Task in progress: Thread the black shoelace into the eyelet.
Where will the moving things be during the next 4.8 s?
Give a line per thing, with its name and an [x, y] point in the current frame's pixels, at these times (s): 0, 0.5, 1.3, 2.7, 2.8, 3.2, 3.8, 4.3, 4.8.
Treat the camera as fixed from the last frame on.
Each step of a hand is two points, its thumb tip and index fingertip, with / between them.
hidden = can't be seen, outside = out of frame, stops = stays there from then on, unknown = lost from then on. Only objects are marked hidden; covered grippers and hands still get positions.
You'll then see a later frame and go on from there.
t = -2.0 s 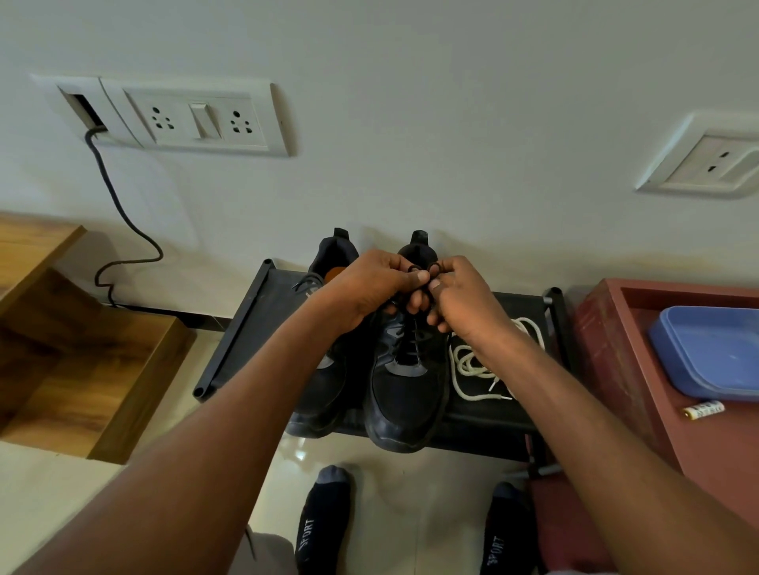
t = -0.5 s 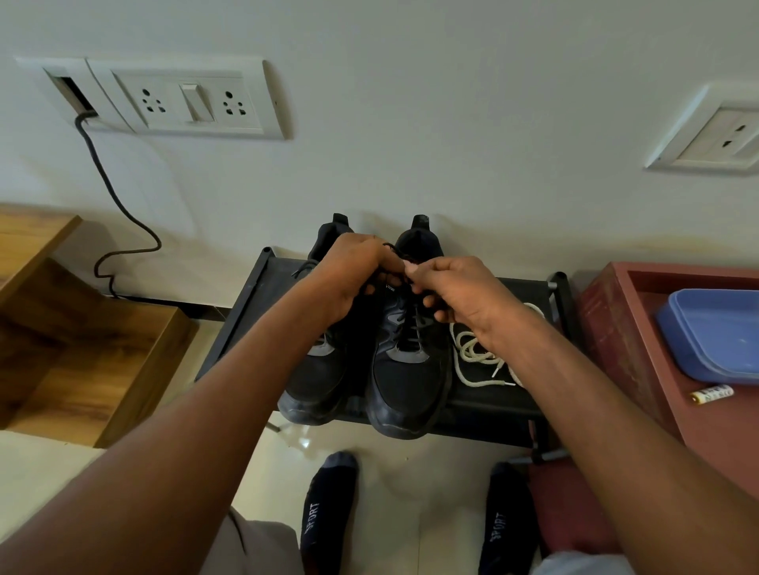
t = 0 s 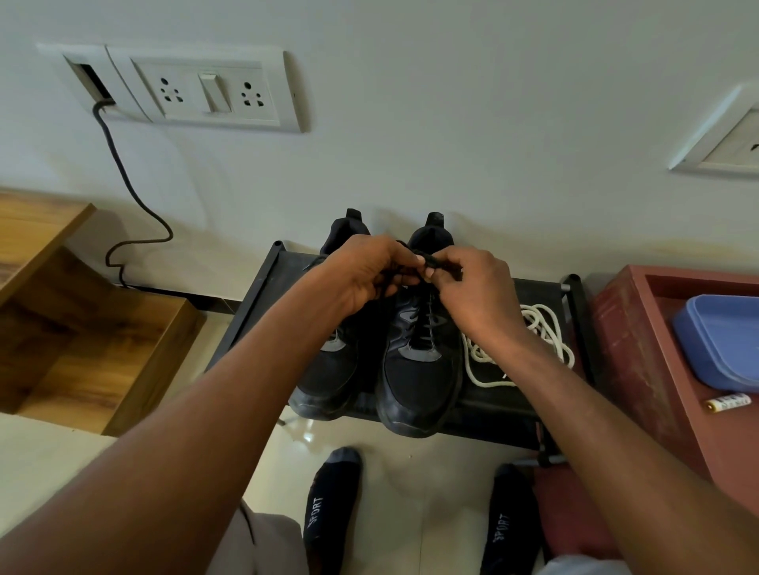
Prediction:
black shoelace: [425, 285] [426, 285] [427, 284] [424, 309] [424, 310] [425, 308] [425, 311] [423, 331] [426, 306]
left hand: [418, 269]/[418, 264] [422, 246]/[415, 255] [401, 275]/[386, 283] [378, 305]/[367, 316] [380, 294]/[368, 306] [407, 296]/[402, 292] [398, 301]/[391, 305] [458, 281]/[459, 261] [357, 278]/[387, 247]
right hand: [431, 268]/[426, 257] [446, 257]/[449, 254] [487, 265]/[480, 250] [466, 327]/[468, 333] [473, 323]/[478, 330] [442, 327]/[453, 325] [451, 345]/[446, 325] [506, 329]/[501, 325] [463, 319]/[462, 306]

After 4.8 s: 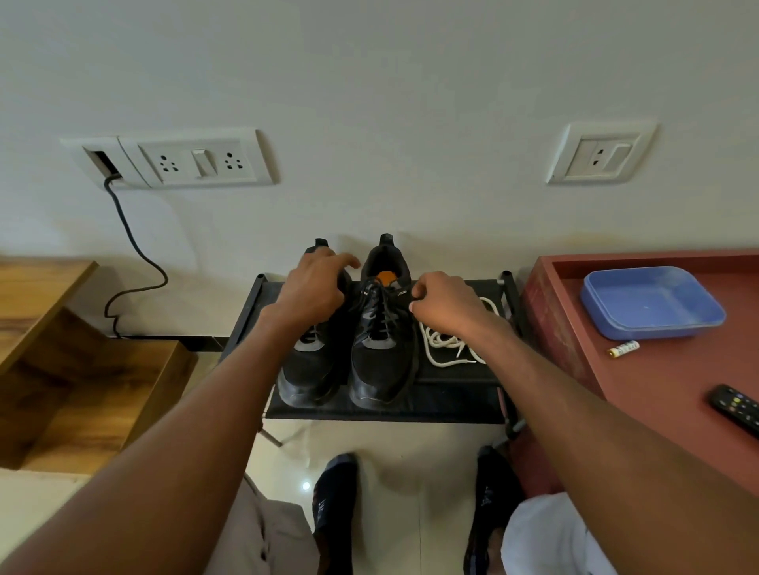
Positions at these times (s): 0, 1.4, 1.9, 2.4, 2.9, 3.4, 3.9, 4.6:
black sneaker: [383, 328] [382, 333] [383, 332] [339, 252] [297, 279] [301, 303] stops
black sneaker: [314, 332] [307, 324] [312, 325] [293, 340] [348, 347] [358, 323] [351, 326] [354, 329]
black shoelace: [385, 303] [302, 296] stops
left hand: [329, 290]/[351, 264] [341, 273]/[377, 271] [350, 285]/[372, 278] [258, 257]/[248, 253] [307, 331]/[283, 334] [337, 333]/[324, 339] [336, 328]/[317, 341] [341, 321]/[322, 328]
right hand: [414, 309]/[413, 301] [363, 322]/[402, 293] [362, 321]/[395, 291] [392, 268]/[409, 258] [356, 334]/[384, 316] [361, 339]/[375, 313] [363, 336]/[366, 322] [380, 336]/[380, 323]

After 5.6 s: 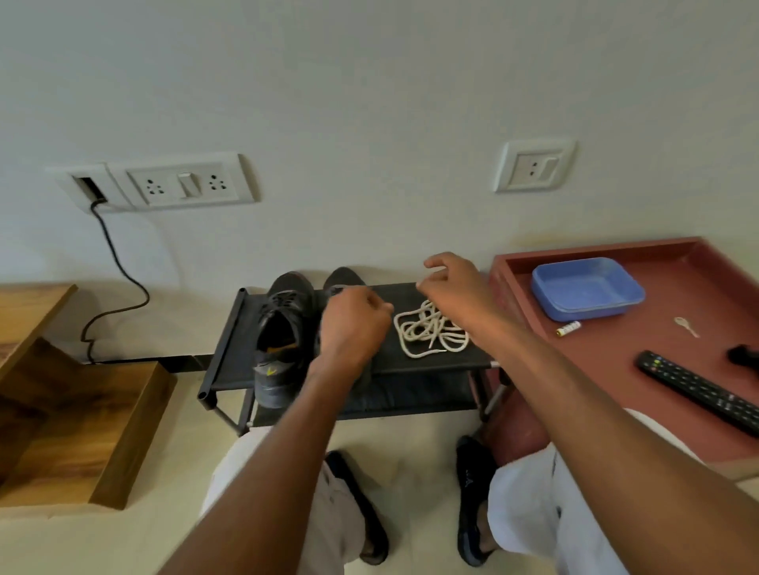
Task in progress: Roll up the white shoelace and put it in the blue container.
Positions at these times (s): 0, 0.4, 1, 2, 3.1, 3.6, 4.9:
white shoelace: [435, 328] [435, 328] [445, 323] [437, 308] [424, 295] [437, 284] [422, 259]
left hand: [392, 297]/[390, 307] [430, 336]/[422, 329] [430, 343]/[421, 333] [430, 253]/[435, 260] [388, 218]/[410, 219] [415, 224]/[436, 233] [399, 214]/[424, 214]
right hand: [426, 285]/[426, 271] [471, 311]/[459, 315] [464, 327]/[453, 330] [438, 276]/[426, 266] [413, 290]/[422, 305] [438, 249]/[432, 267] [432, 254]/[435, 278]

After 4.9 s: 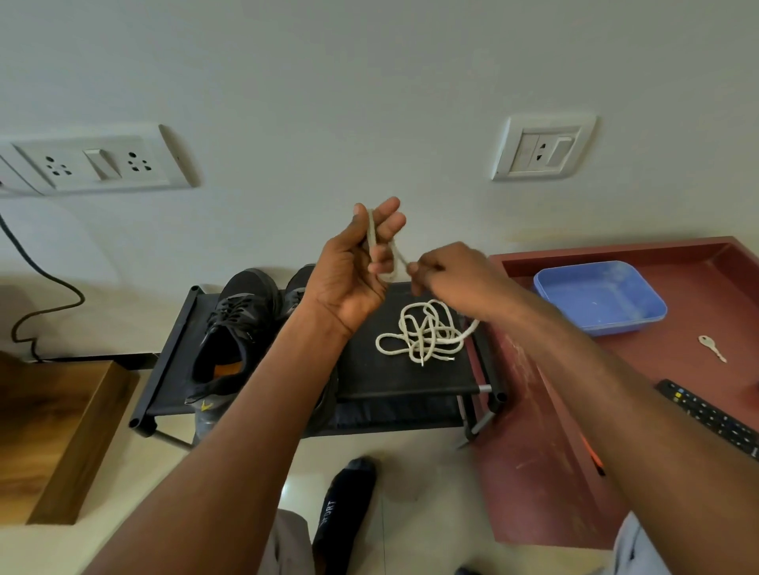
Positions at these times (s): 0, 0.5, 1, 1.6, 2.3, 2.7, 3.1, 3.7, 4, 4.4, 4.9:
white shoelace: [397, 267] [393, 263] [369, 255] [369, 249] [395, 288] [401, 274] [407, 263] [533, 247] [580, 277] [570, 303] [581, 294]
left hand: [367, 212]/[399, 211] [390, 238]/[412, 279] [352, 214]/[380, 218] [351, 210]/[386, 220] [391, 224]/[388, 278] [375, 220]/[375, 267] [386, 213]/[388, 256] [509, 242]/[521, 260] [565, 297]/[558, 278] [542, 314]/[557, 298] [433, 312]/[419, 316]
right hand: [409, 262]/[413, 293] [420, 221]/[419, 244] [377, 285]/[378, 312] [399, 284]/[398, 313] [401, 239]/[400, 242] [395, 251]/[389, 239] [408, 236]/[399, 227] [526, 239]/[528, 234] [580, 280]/[587, 279] [573, 286]/[576, 286] [514, 275]/[506, 279]

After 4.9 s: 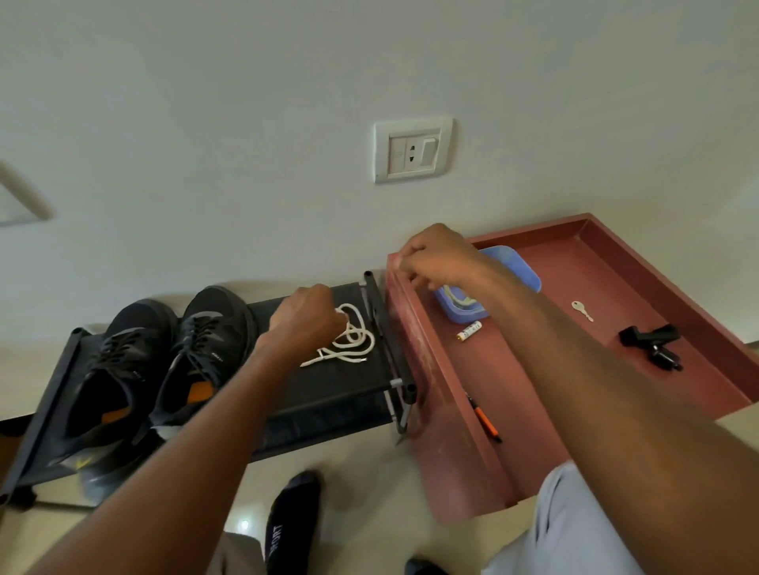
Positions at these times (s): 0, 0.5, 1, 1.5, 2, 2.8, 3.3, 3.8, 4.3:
white shoelace: [346, 338] [339, 335] [306, 322] [316, 312] [307, 325] [315, 299] [258, 277] [302, 306] [255, 276]
left hand: [336, 318]/[323, 323] [320, 365]/[311, 360] [283, 266]/[291, 282] [282, 240]/[281, 279] [243, 210]/[253, 227] [283, 217]/[296, 256] [231, 222]/[267, 234] [292, 244]/[289, 267] [243, 227]/[280, 238]
right hand: [401, 271]/[395, 276] [337, 294]/[325, 298] [297, 270]/[295, 272] [297, 275]/[280, 241] [293, 276]/[284, 290] [305, 215]/[314, 249] [273, 295]/[281, 324] [300, 248]/[308, 277] [271, 295]/[280, 323]

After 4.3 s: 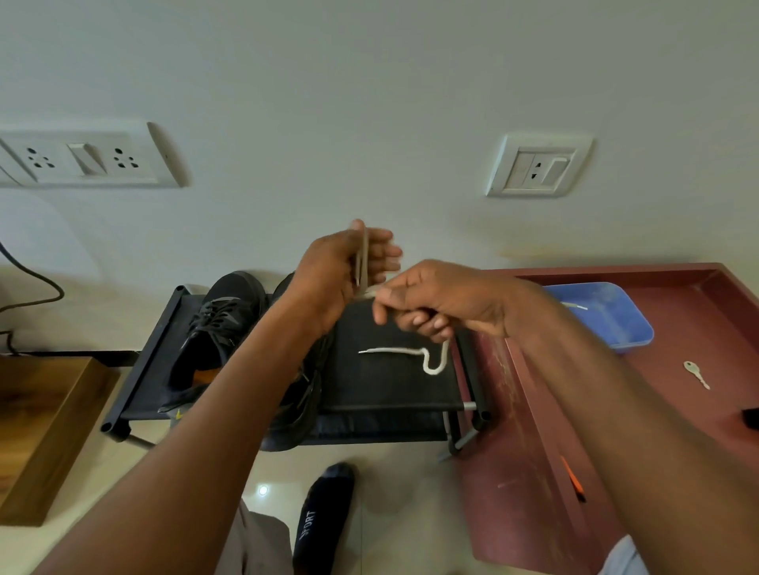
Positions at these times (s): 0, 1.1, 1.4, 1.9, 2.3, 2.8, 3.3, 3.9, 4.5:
white shoelace: [366, 275] [383, 249] [379, 276] [387, 296] [416, 304] [509, 306] [567, 309] [559, 321] [575, 333]
left hand: [358, 223]/[391, 240] [350, 200]/[398, 214] [374, 215]/[402, 285] [389, 232]/[392, 284] [413, 242]/[409, 290] [501, 248]/[512, 292] [545, 281]/[549, 308] [537, 299]/[540, 314] [609, 330]/[616, 322]
right hand: [380, 297]/[382, 326] [401, 280]/[400, 308] [392, 258]/[389, 268] [399, 259]/[403, 260] [422, 271]/[426, 271] [510, 269]/[514, 271] [586, 282]/[587, 284] [579, 296]/[570, 299] [685, 282]/[660, 281]

